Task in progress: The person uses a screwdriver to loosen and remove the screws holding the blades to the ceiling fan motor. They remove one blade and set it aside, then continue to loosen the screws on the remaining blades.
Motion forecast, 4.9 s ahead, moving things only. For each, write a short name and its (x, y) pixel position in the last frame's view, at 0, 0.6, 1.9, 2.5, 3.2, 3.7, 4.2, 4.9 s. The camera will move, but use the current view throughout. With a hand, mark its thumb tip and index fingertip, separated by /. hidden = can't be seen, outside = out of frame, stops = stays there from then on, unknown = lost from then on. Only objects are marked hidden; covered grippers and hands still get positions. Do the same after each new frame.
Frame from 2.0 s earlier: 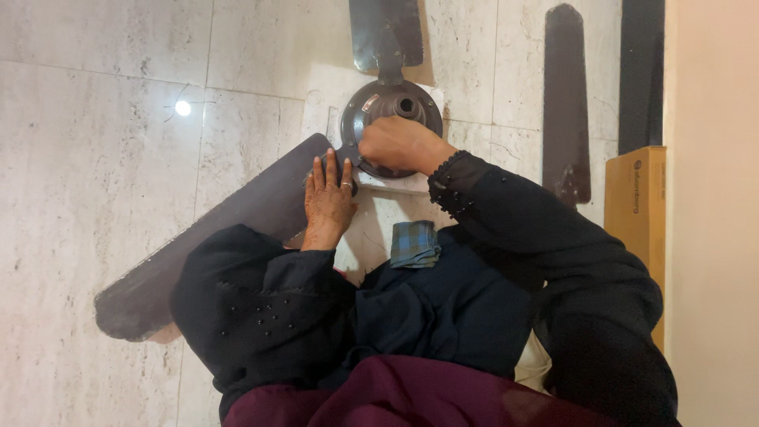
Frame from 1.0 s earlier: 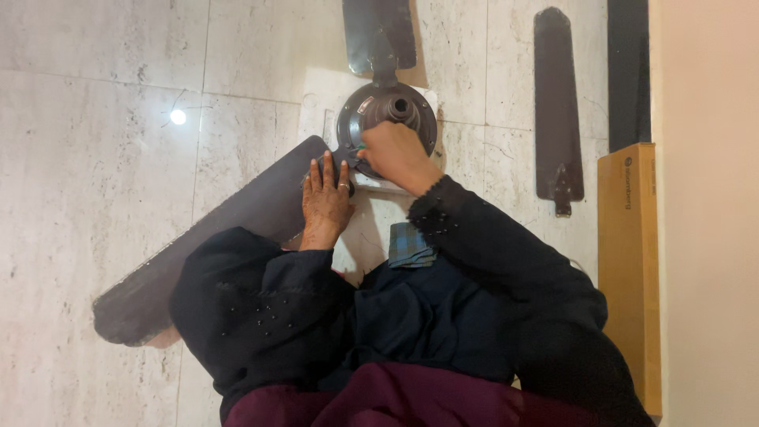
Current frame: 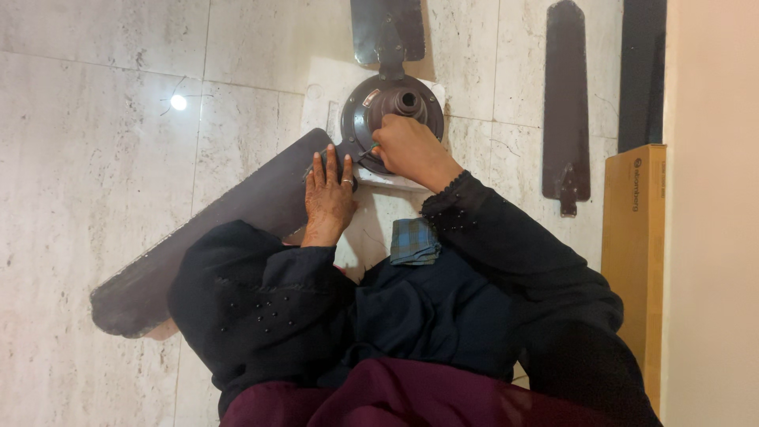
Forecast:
green-handled screwdriver: (374, 147) hidden hidden hidden hidden (364, 135) (361, 148) (370, 146)
left hand: (356, 205)/(347, 157) (328, 180)/(323, 147) (346, 205)/(306, 135) stops
right hand: (374, 152)/(381, 146) (364, 143)/(363, 142) (361, 140)/(363, 138) (372, 153)/(374, 151) (362, 155)/(362, 154) (359, 144)/(356, 117) (369, 143)/(347, 119) (371, 143)/(386, 132)

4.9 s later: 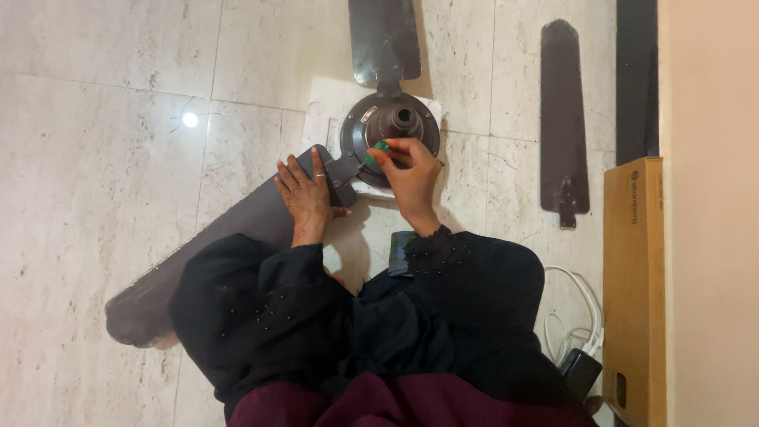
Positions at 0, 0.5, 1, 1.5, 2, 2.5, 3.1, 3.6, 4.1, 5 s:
right hand: (372, 153)/(386, 142) (377, 155)/(382, 138) (367, 155)/(373, 140) (369, 153)/(373, 136) (353, 165)/(367, 145) (371, 151)/(368, 127) (362, 155)/(366, 130) (358, 158)/(375, 138) (363, 154)/(369, 138) (352, 162)/(357, 150)

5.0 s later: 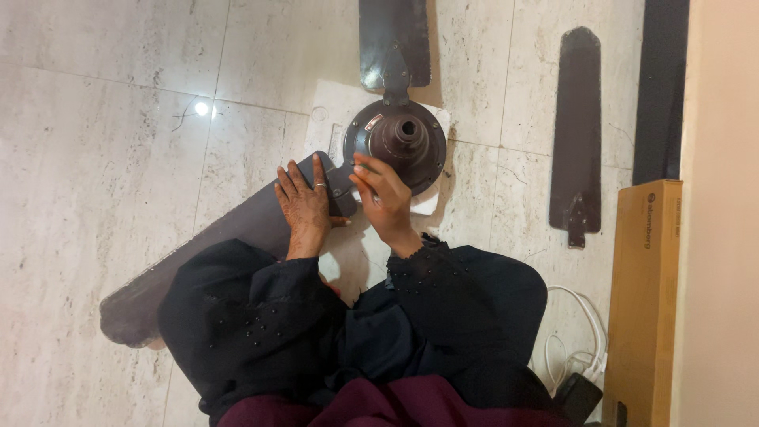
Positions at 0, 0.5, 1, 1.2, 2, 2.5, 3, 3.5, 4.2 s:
green-handled screwdriver: (362, 167) (359, 167) (362, 166) (367, 169) (371, 168) (377, 168) (396, 192) (412, 213) (421, 202)
right hand: (352, 177)/(357, 166) (348, 181)/(358, 168) (358, 174)/(365, 161) (357, 173)/(372, 164) (363, 172)/(375, 159) (366, 172)/(384, 161) (382, 171)/(383, 159) (355, 185)/(363, 182) (358, 184)/(363, 177)

